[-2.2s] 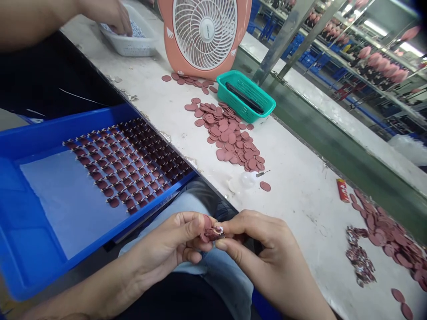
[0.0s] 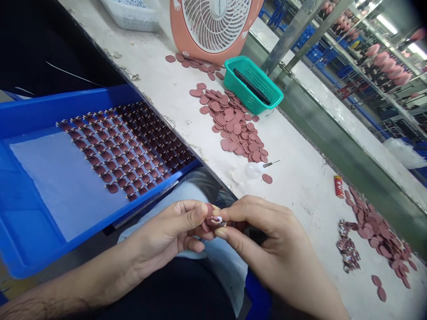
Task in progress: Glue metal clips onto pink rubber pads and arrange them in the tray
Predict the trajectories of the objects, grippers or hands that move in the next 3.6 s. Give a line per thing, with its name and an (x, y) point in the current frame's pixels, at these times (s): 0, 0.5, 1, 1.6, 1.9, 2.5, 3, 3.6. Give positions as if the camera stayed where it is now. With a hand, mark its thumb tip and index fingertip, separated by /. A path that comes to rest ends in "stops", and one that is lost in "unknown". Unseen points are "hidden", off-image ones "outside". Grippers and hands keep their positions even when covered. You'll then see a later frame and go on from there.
pink oval rubber pad: (209, 215) (205, 210) (206, 210) (197, 185) (175, 183) (107, 193) stops
small shiny metal clip: (216, 221) (213, 216) (212, 217) (195, 193) (164, 188) (114, 200) (115, 198) (115, 195)
left hand: (211, 206)/(212, 224) (207, 201)/(212, 216) (207, 206)/(210, 218) (190, 193)/(182, 194) (175, 187)/(168, 194) (112, 198)/(113, 200) (111, 197)/(114, 197) (115, 194)/(113, 194)
right hand: (218, 227)/(211, 228) (220, 222)/(212, 218) (216, 221)/(210, 221) (201, 200)/(199, 193) (171, 198)/(169, 194) (185, 216)/(182, 217) (193, 215)/(189, 216) (197, 215)/(193, 216)

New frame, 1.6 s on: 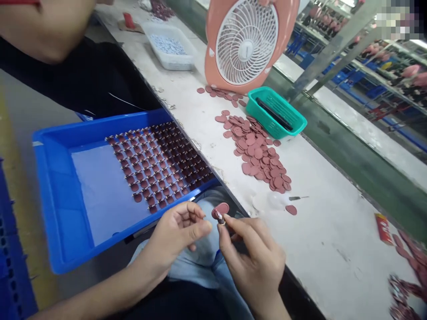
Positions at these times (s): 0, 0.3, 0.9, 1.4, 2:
pink oval rubber pad: (222, 210) (200, 204) (135, 201) stops
small shiny metal clip: (220, 218) (190, 208) (139, 208) (140, 206) (140, 203)
left hand: (217, 218)/(205, 215) (200, 209)/(191, 213) (138, 206)/(138, 208) (137, 205)/(139, 205) (140, 203)/(139, 202)
right hand: (225, 226)/(224, 219) (195, 218)/(194, 215) (205, 239)/(202, 239) (212, 238)/(209, 239) (216, 239)/(213, 239)

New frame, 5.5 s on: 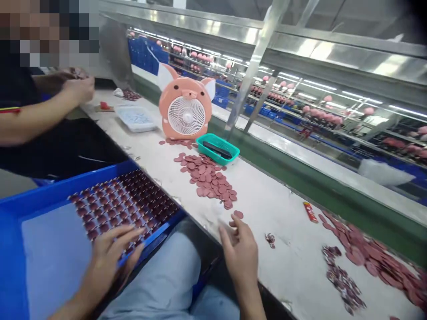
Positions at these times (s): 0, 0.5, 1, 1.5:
translucent glue bottle with needle tip: (219, 213) (239, 231) (225, 241) (224, 248)
pink oval rubber pad: hidden hidden (205, 238) (200, 249)
right hand: (221, 226)/(230, 216) (229, 228)/(233, 222) (207, 239)/(217, 230) (209, 240)/(217, 240)

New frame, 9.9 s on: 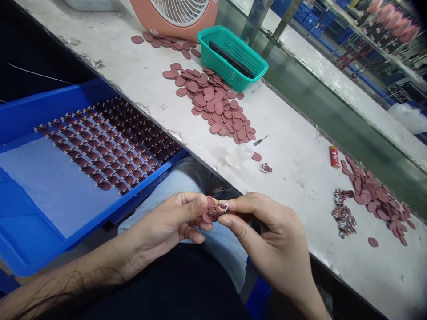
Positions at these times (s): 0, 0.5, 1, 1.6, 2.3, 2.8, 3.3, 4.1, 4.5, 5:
pink oval rubber pad: (209, 210) (207, 208) (205, 207) (201, 206) (196, 202) (191, 227) (193, 215) (193, 205) (189, 196) (160, 171)
small shiny metal clip: (220, 208) (218, 207) (213, 209) (206, 212) (204, 207) (197, 263) (197, 234) (195, 214) (194, 202) (151, 179)
left hand: (211, 196)/(216, 213) (210, 193)/(216, 210) (206, 193)/(213, 211) (204, 196)/(208, 213) (198, 192)/(206, 206) (193, 241)/(203, 231) (195, 212)/(204, 222) (192, 199)/(200, 212) (180, 183)/(202, 198) (162, 177)/(157, 185)
right hand: (220, 216)/(217, 211) (218, 214)/(216, 211) (215, 215)/(213, 213) (208, 220)/(203, 215) (205, 214)/(201, 203) (209, 260)/(192, 239) (206, 245)/(193, 228) (201, 215)/(190, 212) (200, 206)/(194, 201) (160, 186)/(156, 179)

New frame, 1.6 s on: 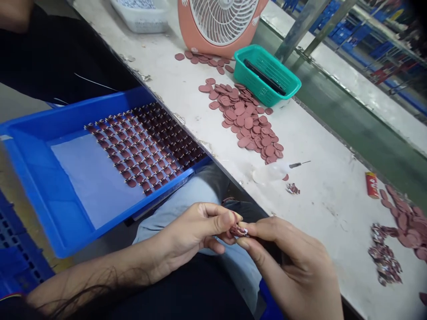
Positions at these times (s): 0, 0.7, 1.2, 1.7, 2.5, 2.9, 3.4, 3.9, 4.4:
pink oval rubber pad: (234, 222) (230, 218) (239, 250) (234, 235) (226, 221) (223, 211) (193, 180) (122, 188) (128, 189)
small shiny metal clip: (240, 230) (239, 226) (247, 292) (239, 256) (231, 231) (228, 218) (184, 186) (127, 190) (134, 193)
left hand: (241, 214)/(238, 231) (235, 209)/(237, 223) (250, 270)/(247, 255) (241, 234)/(241, 243) (229, 216)/(230, 227) (218, 197)/(231, 213) (197, 186)/(187, 192) (124, 189)/(123, 190) (130, 191)/(132, 191)
right hand: (241, 239)/(238, 234) (241, 234)/(239, 222) (250, 287)/(244, 265) (243, 268)/(239, 251) (238, 234)/(230, 230) (234, 223)/(230, 218) (191, 194)/(189, 188) (197, 208)/(194, 207) (207, 208)/(202, 207)

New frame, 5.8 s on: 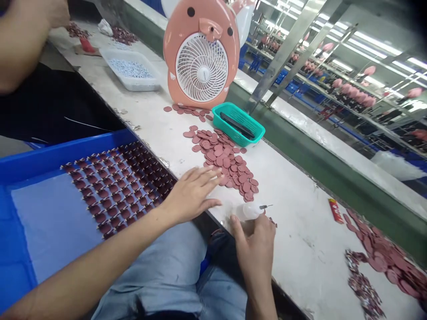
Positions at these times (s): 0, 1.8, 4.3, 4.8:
translucent glue bottle with needle tip: (247, 212) (281, 295) (266, 309) (313, 212)
left hand: (219, 204)/(223, 182) (186, 262)/(199, 252) (192, 271)/(199, 254) unknown
right hand: (233, 217)/(246, 212) (288, 314)/(260, 263) outside/(256, 281) (300, 208)/(301, 202)

